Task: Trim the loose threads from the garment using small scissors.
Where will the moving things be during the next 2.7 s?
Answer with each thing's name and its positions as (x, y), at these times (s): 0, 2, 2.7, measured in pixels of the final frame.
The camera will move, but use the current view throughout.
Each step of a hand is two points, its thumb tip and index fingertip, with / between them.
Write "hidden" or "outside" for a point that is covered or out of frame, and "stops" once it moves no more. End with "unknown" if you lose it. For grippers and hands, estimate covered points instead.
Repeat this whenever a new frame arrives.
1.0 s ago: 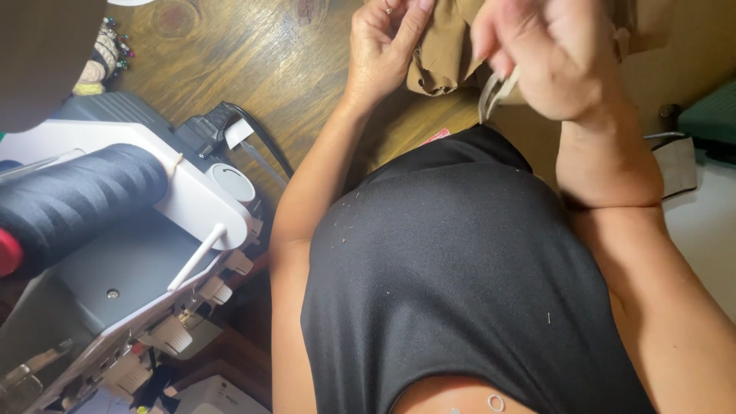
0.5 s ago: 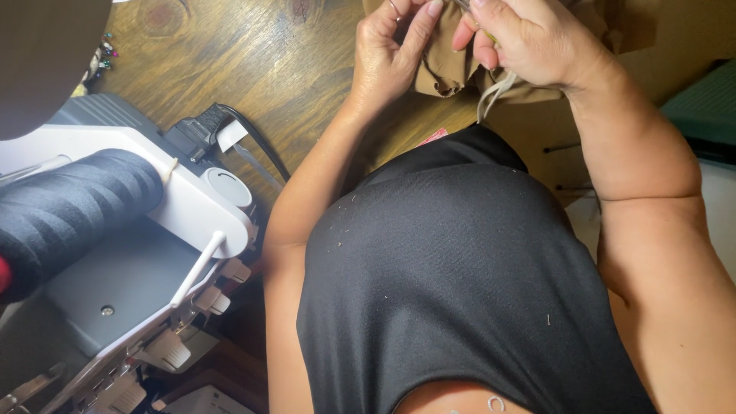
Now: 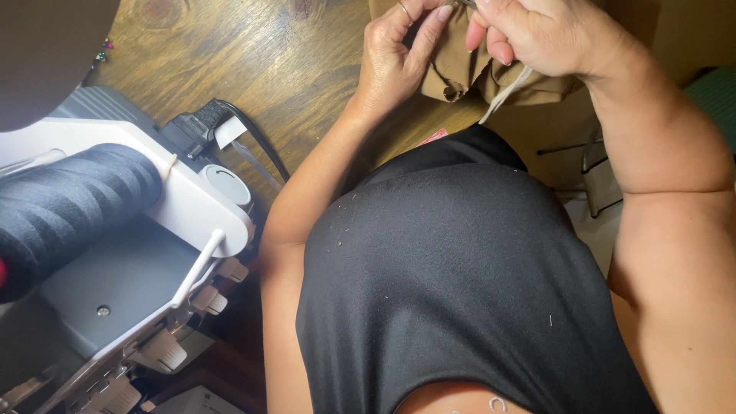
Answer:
tan fabric garment: (466, 63) (448, 53) (421, 38)
yellow-handled thread snips: (469, 3) (524, 5) (488, 10)
left hand: (444, 12)/(453, 9) (401, 22)/(355, 12) (402, 230)/(443, 226)
right hand: outside/(475, 47) (480, 1)/(479, 10) (442, 23)/(445, 15)

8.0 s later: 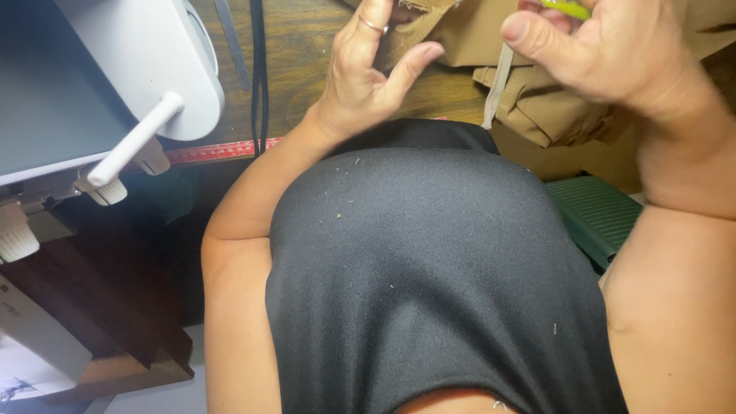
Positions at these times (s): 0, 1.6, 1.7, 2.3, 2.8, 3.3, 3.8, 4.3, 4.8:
tan fabric garment: (477, 40) (538, 85) (547, 77) (460, 4) (504, 34) (508, 41) (511, 42) (521, 36) (514, 45)
yellow-handled thread snips: hidden hidden hidden (494, 27) (469, 61) (482, 64) (480, 61) (465, 54) (469, 60)
left hand: (431, 46)/outside outside outside outside (459, 6)/outside (461, 17)/outside (461, 24)/(447, 14) outside/(460, 16) outside

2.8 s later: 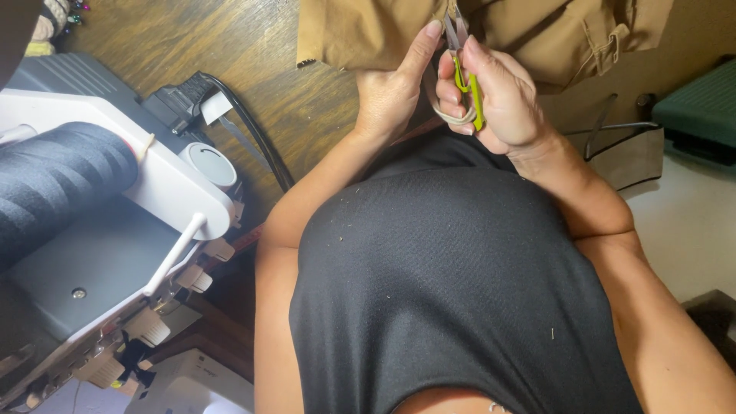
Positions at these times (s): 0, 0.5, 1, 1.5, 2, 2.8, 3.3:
tan fabric garment: (489, 23) (499, 23) (505, 21) (496, 26) (502, 29) stops
yellow-handled thread snips: (462, 67) (477, 62) (475, 60) (455, 64) (464, 65) (474, 72) (465, 38)
left hand: (433, 26)/(426, 18) (442, 31)/(426, 14) (446, 36)/(433, 31) (431, 5)/(431, 41) (436, 12)/(431, 21) (435, 12)/(430, 3) (434, 14)/(425, 7)
right hand: (471, 39)/(441, 72) (478, 35)/(453, 67) (478, 31)/(454, 62) (462, 36)/(438, 65) (469, 38)/(447, 65) (474, 50)/(455, 77) (466, 44)/(459, 72)

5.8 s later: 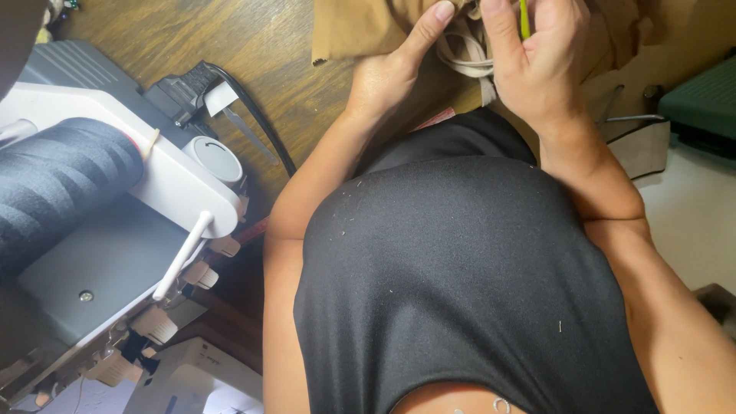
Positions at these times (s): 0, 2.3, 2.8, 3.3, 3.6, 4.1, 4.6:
tan fabric garment: (469, 25) (424, 20) (429, 24) (434, 28) (365, 30) (363, 43) (371, 41)
yellow-handled thread snips: (523, 17) outside outside outside (419, 5) (424, 34) (416, 0)
left hand: (443, 7)/outside outside unknown
right hand: outside outside (436, 27)/outside outside (381, 35)/(391, 34) (389, 38)/(397, 34) (388, 15)/(398, 18)

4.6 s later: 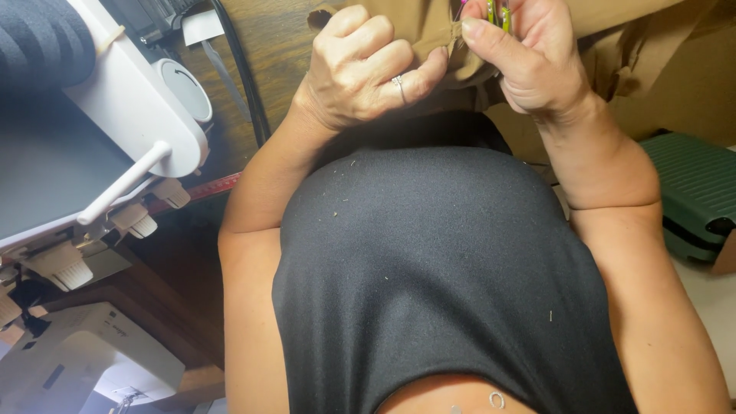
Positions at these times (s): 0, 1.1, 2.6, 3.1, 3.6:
tan fabric garment: (449, 40) hidden (464, 79) stops
yellow-handled thread snips: (498, 14) (527, 21) (534, 31) (531, 36) (537, 38)
right hand: (466, 19)/(474, 26) (512, 52)/(505, 22) (502, 42)/(560, 62) (500, 42)/(577, 61) (507, 55)/(549, 66)

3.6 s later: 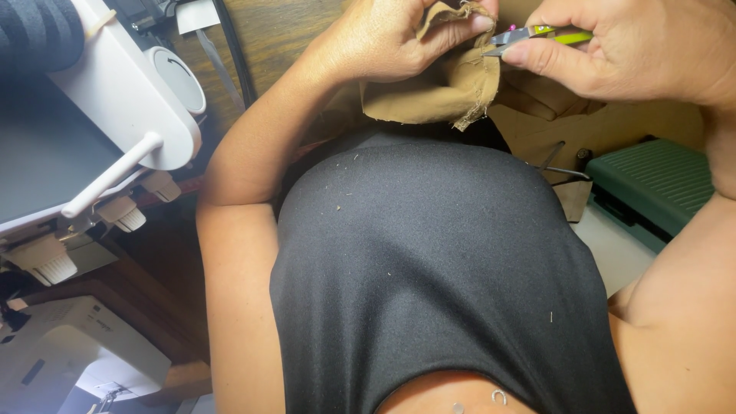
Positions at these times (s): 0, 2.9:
yellow-handled thread snips: (541, 37) (519, 56)
left hand: (488, 21)/(487, 26) (485, 7)/(456, 22)
right hand: (510, 53)/(551, 64) (481, 51)/(496, 59)

